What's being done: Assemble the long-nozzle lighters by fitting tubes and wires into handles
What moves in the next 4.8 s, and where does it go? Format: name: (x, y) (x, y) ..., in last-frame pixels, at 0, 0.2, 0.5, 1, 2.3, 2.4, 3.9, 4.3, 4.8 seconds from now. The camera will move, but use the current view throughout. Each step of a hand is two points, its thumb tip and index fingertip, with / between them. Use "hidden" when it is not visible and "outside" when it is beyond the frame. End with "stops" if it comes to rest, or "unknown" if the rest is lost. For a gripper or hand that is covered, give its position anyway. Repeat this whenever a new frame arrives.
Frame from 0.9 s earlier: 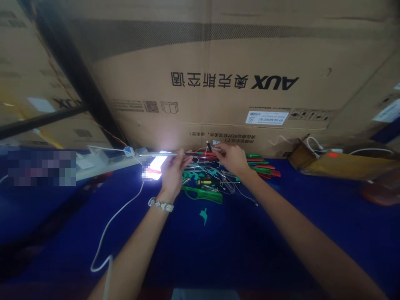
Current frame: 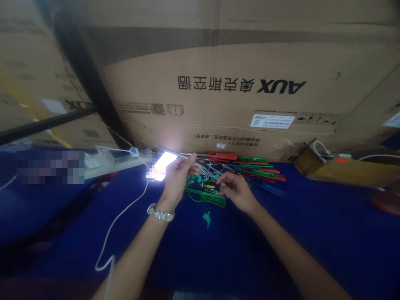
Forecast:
metal nozzle tube with wires: (177, 154) (186, 159) (188, 158) (192, 162) stops
left hand: (197, 154)/(195, 162) (205, 161)/(201, 169) (209, 164)/(205, 172) (210, 166)/(207, 174) (210, 165)/(208, 179) (210, 165)/(207, 180) (212, 164)/(208, 180) stops
right hand: (219, 187)/(218, 184) (215, 184)/(214, 181) (214, 178)/(215, 186) (215, 177)/(216, 185) (216, 184)/(215, 182) (215, 184)/(214, 183) (215, 183)/(215, 186) (217, 182)/(215, 184) (213, 181)/(212, 181)

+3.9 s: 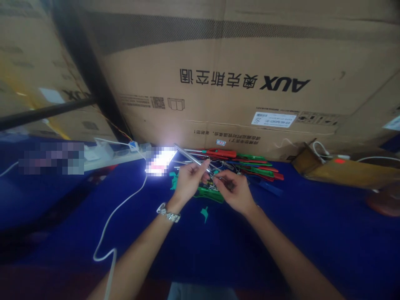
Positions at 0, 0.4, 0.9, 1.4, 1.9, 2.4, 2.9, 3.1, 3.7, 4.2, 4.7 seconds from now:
metal nozzle tube with wires: (191, 157) (190, 157) (192, 157) (194, 157) (195, 161) (194, 161) (193, 158) (193, 158) (201, 159) (195, 162) (215, 148)
left hand: (212, 160)/(208, 176) (212, 161)/(208, 176) (213, 162)/(208, 177) (214, 165)/(209, 178) (213, 163)/(205, 180) (209, 162)/(208, 180) (210, 163)/(206, 182) (212, 164)/(206, 183) (215, 168)/(201, 186) (216, 168)/(204, 186) (224, 186)/(223, 170)
right hand: (214, 179)/(214, 182) (216, 178)/(214, 180) (212, 177)/(211, 177) (212, 178)/(213, 176) (213, 176)/(212, 174) (212, 177)/(212, 176) (212, 180)/(210, 179) (213, 179)/(211, 178) (210, 184)/(211, 179) (213, 179)/(212, 179) (223, 167)/(221, 169)

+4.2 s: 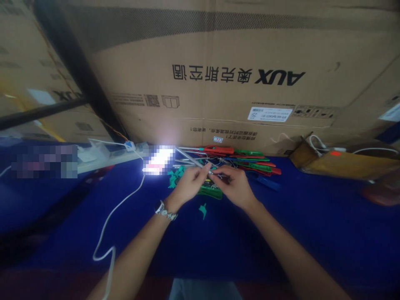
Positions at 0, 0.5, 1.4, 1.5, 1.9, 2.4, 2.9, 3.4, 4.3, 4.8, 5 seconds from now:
metal nozzle tube with wires: (191, 159) (211, 145) (222, 145) (220, 145) (217, 153) (214, 153) (221, 153) (221, 150) (221, 146) (225, 145) (219, 146)
left hand: (212, 165)/(201, 183) (221, 182)/(219, 166) (220, 176)/(219, 182) (220, 179)/(218, 184) (214, 178)/(215, 174) (219, 176)/(222, 174) (216, 172)/(219, 172) (212, 170)/(215, 172) (219, 187)/(216, 189) (224, 174)/(221, 183) (224, 174)/(221, 183)
right hand: (210, 175)/(209, 175) (219, 164)/(218, 166) (223, 162)/(219, 160) (223, 162)/(219, 161) (221, 161)/(216, 163) (218, 164)/(218, 169) (220, 164)/(217, 165) (216, 165)/(213, 166) (219, 164)/(213, 165) (219, 163)/(216, 164) (216, 165)/(214, 167)

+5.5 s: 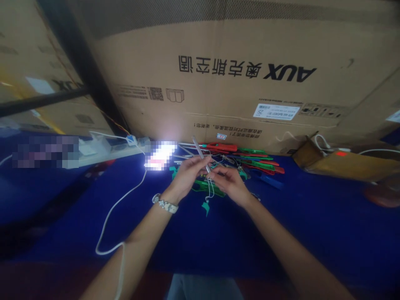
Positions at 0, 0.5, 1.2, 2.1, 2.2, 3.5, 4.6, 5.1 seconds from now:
metal nozzle tube with wires: (201, 154) (194, 155) (188, 154) (192, 156) (191, 156) (178, 161) stops
green lighter handle shell: (211, 190) (211, 190) (211, 190) (211, 190) (211, 190) (206, 194) (201, 193) (203, 191)
left hand: (212, 157)/(212, 161) (210, 158)/(207, 162) (199, 151)/(196, 157) (203, 152)/(198, 157) (201, 151)/(196, 157) (190, 159)/(186, 166) stops
right hand: (208, 174)/(209, 179) (216, 159)/(212, 167) (209, 180)/(208, 182) (210, 172)/(211, 172) (211, 174)/(211, 172) (205, 192)/(204, 193) (204, 194)/(203, 194) (205, 199)/(201, 192)

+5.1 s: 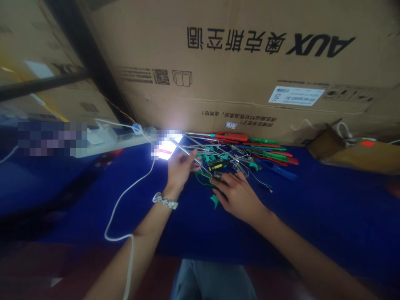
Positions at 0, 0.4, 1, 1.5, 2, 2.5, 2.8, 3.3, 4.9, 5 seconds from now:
metal nozzle tube with wires: (187, 153) (187, 154) (186, 149) (187, 150) (187, 150) (186, 150) (185, 150) (189, 155) (197, 157) (197, 157)
green lighter handle shell: (215, 181) (218, 182) (219, 182) (219, 181) (220, 181) (220, 182) (220, 182) (211, 177) (227, 195) (227, 195)
small black and yellow screwdriver: (217, 167) (217, 167) (217, 167) (217, 167) (217, 167) (217, 167) (217, 167) hidden (202, 170) (203, 170)
left hand: (199, 149)/(197, 155) (200, 150)/(197, 157) (199, 145)/(198, 150) (200, 145)/(198, 150) (199, 145)/(198, 150) (196, 144)/(196, 150) (197, 145)/(195, 152) (197, 147)/(194, 154) (209, 173)/(206, 171) (210, 172)/(206, 171)
right hand: (214, 188)/(211, 182) (214, 179)/(214, 178) (216, 184)/(217, 181) (212, 183)/(213, 182) (214, 181)/(212, 181) (214, 179)/(213, 180) (214, 181)/(214, 182) (204, 172)/(208, 169) (209, 165)/(206, 166) (209, 165)/(206, 165)

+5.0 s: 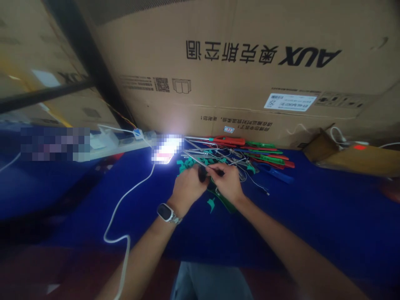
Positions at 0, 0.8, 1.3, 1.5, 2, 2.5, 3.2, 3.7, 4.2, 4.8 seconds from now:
metal nozzle tube with wires: (196, 161) (196, 157) (191, 153) (190, 152) (188, 153) (189, 151) (178, 150) (182, 149) (178, 150) (167, 147)
green lighter handle shell: (224, 200) (224, 200) (224, 200) (216, 196) (211, 183) (211, 179) (216, 176) (222, 185) (218, 180) (218, 174)
small black and yellow screwdriver: (202, 173) (203, 173) (216, 170) hidden hidden hidden hidden hidden hidden hidden
left hand: (208, 176)/(205, 175) (207, 161)/(205, 164) (208, 157)/(204, 160) (206, 157)/(202, 162) (204, 157)/(198, 165) (204, 159)/(200, 164) (192, 152)/(190, 156) (195, 152)/(193, 157) (190, 151)/(188, 155) (186, 150)/(184, 155)
right hand: (207, 169)/(205, 169) (208, 165)/(206, 165) (207, 166)/(207, 155) (204, 172)/(204, 161) (205, 173)/(201, 166) (205, 173)/(202, 167) (217, 178)/(209, 169) (222, 177)/(205, 170) (216, 168)/(212, 165) (213, 172)/(213, 172)

